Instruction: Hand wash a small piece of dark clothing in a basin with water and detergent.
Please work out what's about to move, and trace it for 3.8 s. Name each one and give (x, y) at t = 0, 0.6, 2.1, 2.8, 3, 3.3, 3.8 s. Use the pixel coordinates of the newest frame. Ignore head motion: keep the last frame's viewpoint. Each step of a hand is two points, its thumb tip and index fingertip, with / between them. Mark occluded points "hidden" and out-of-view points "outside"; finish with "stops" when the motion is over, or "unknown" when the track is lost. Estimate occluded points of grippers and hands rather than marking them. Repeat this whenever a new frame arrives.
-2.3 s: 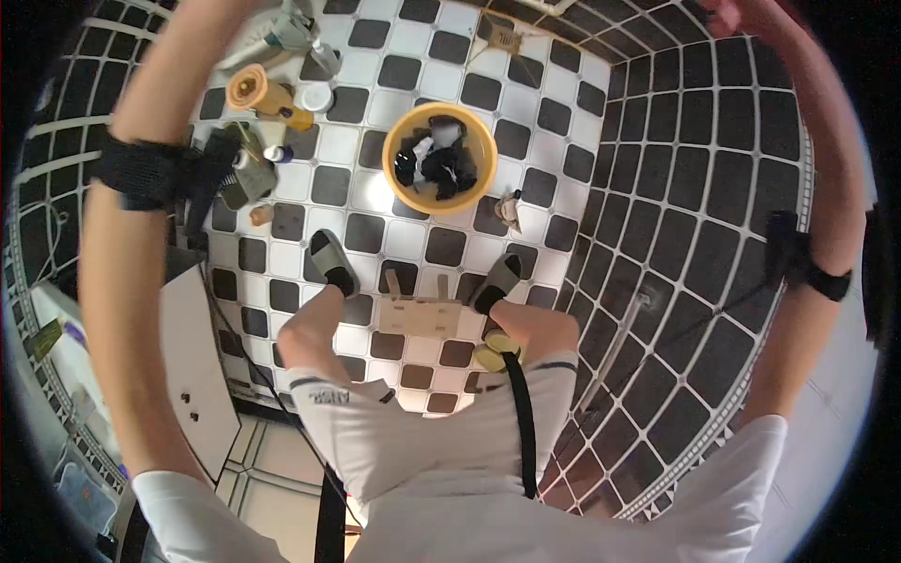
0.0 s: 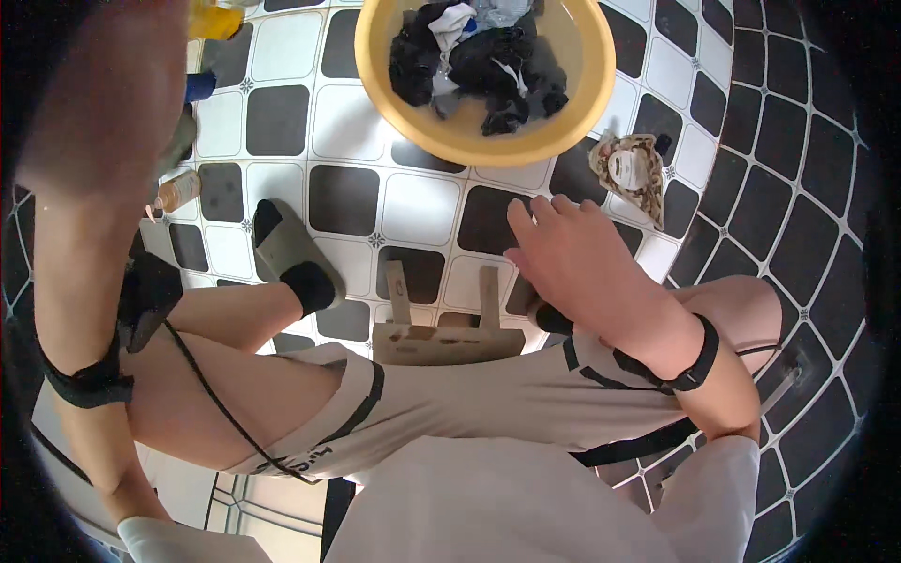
right hand: (527, 254)/(533, 226) (521, 265)/(529, 237) (586, 362)/(567, 350) (512, 428)/(512, 435) (500, 439)/(500, 442) (502, 453)/(496, 451) (552, 494)/(548, 491)

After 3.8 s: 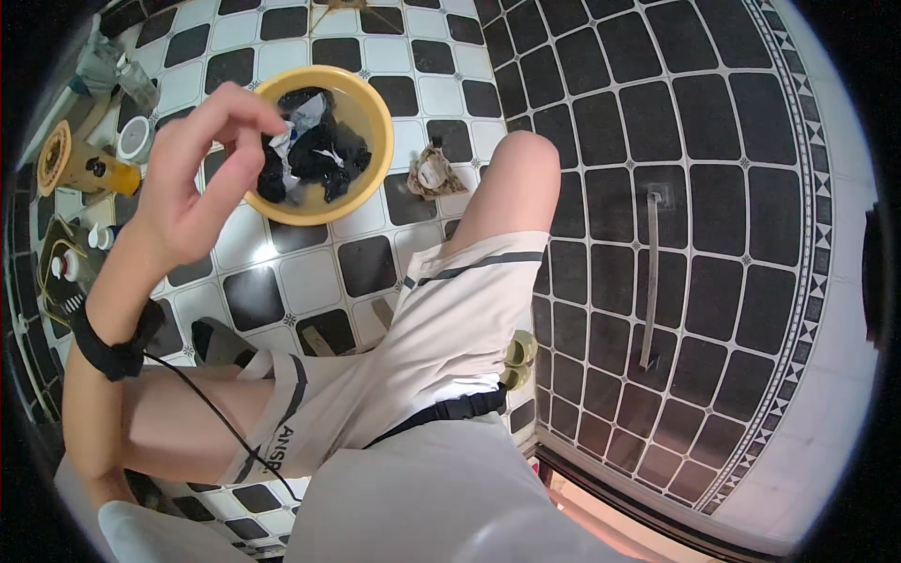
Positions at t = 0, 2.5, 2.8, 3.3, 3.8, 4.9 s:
right hand: (562, 455)/(558, 456) (395, 75)/(410, 41) (403, 102)/(411, 83) (417, 143)/(421, 127) (396, 148)/(396, 132) (320, 167)/(331, 137)

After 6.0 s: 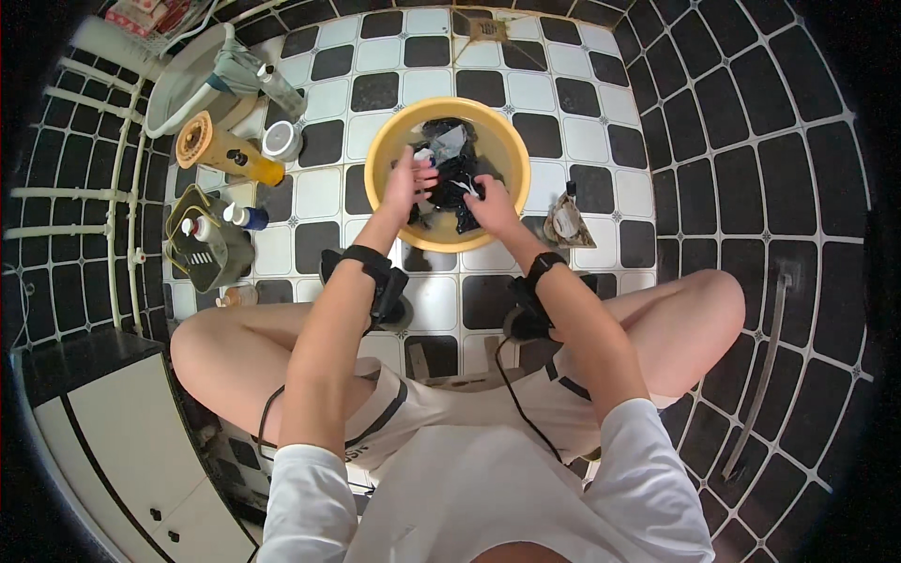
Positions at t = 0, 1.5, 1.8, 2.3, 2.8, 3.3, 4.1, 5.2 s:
floral detergent pouch: (567, 222) (567, 222) (567, 222) (567, 222) (567, 222) (570, 225) (554, 208) (550, 208)
small black screw cap: (572, 187) (572, 187) (572, 187) (572, 187) hidden hidden hidden (546, 191)
right hand: (466, 197)/(476, 181) (531, 181)/(527, 158) (538, 183)/(543, 162) (514, 203)/(511, 182) (569, 192)/(574, 174) (571, 193)/(585, 201) (552, 184)/(570, 194) (557, 192)/(564, 190)

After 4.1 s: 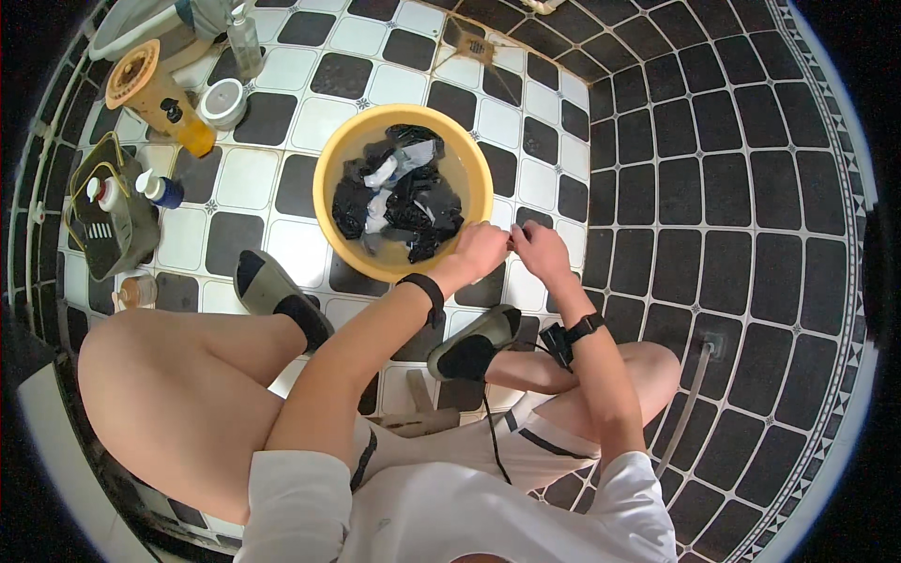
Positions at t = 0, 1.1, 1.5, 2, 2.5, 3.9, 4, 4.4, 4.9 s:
small black screw cap: hidden (516, 237) (517, 237) (512, 243) (545, 229) (549, 222) (550, 222) (550, 222) (537, 214)
left hand: (506, 244)/(497, 246) (511, 245)/(502, 248) (507, 245)/(498, 249) (500, 254)/(494, 251) (494, 242)/(492, 240) (505, 221)/(489, 223) (512, 227)/(497, 231) (518, 237)/(502, 237) (512, 243)/(493, 246)
right hand: (515, 227)/(528, 239) (522, 238)/(528, 237) (522, 246)/(528, 218) (511, 234)/(519, 244) (535, 237)/(541, 225) (531, 252)/(538, 228) (511, 283)/(520, 238) (519, 295)/(520, 270) (525, 217)/(533, 221)

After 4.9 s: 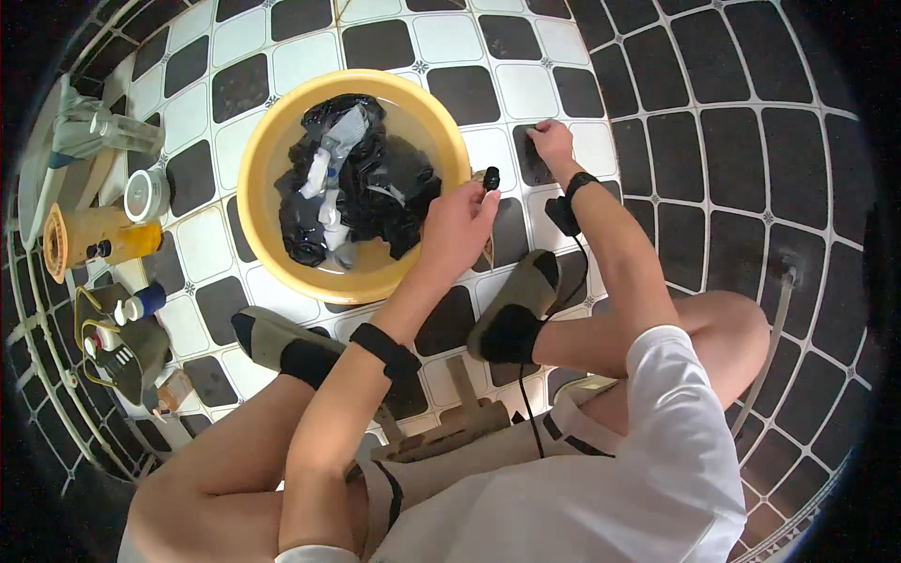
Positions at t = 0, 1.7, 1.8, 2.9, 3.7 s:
floral detergent pouch: (486, 232) (495, 234) (495, 234) (531, 208) (593, 257)
small black screw cap: (534, 128) (540, 147) (542, 147) hidden hidden
left hand: (502, 194)/(483, 202) (504, 200)/(495, 200) (503, 200)/(495, 200) (528, 161)/(526, 177) (373, 214)/(360, 189)
right hand: (527, 130)/(538, 131) (539, 150)/(546, 144) (538, 151)/(544, 144) (544, 211)/(535, 177) (643, 259)/(629, 242)

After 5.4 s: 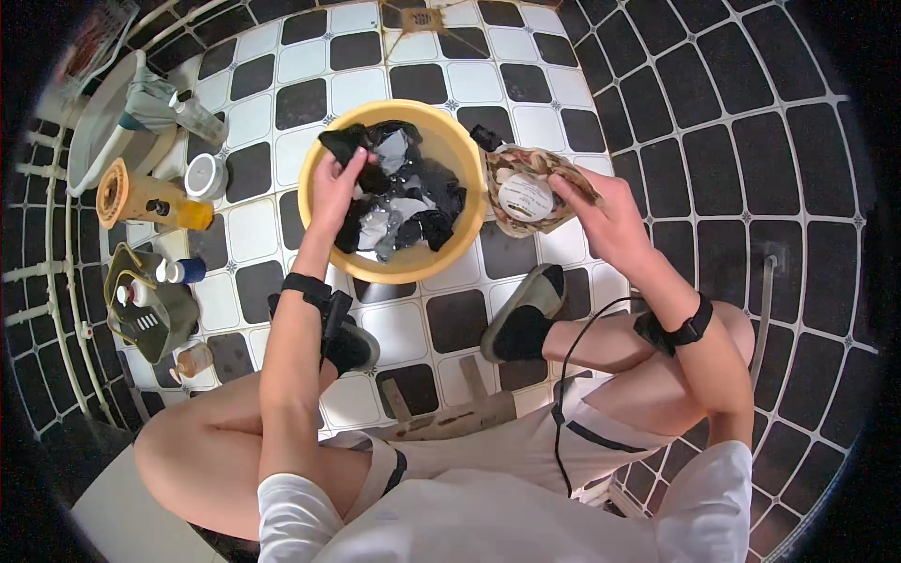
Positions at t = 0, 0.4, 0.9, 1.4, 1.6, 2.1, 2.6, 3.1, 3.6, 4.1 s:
floral detergent pouch: (532, 193) (531, 211) (547, 206) (537, 207) (533, 197) (509, 181) (507, 161) (511, 158) (501, 157) (492, 155)
small black garment: (353, 152) (382, 151) (439, 218) (433, 214) (412, 184) (386, 155) (422, 151) (428, 159) (422, 164) (412, 156)
left hand: (365, 152)/(365, 148) (376, 180)/(366, 154) (425, 222)/(427, 198) (417, 222)/(424, 200) (408, 169)/(401, 159) (393, 153)/(396, 147) (406, 136)/(412, 128) (403, 138)/(413, 148) (397, 148)/(418, 137) (380, 141)/(404, 127)
right hand: (557, 182)/(550, 177) (557, 202)/(555, 200) (570, 206)/(563, 195) (559, 202)/(549, 190) (559, 196)/(551, 186) (533, 156)/(521, 157) (535, 141)/(523, 124) (533, 140)/(507, 114) (517, 135)/(497, 118) (515, 134)/(497, 114)

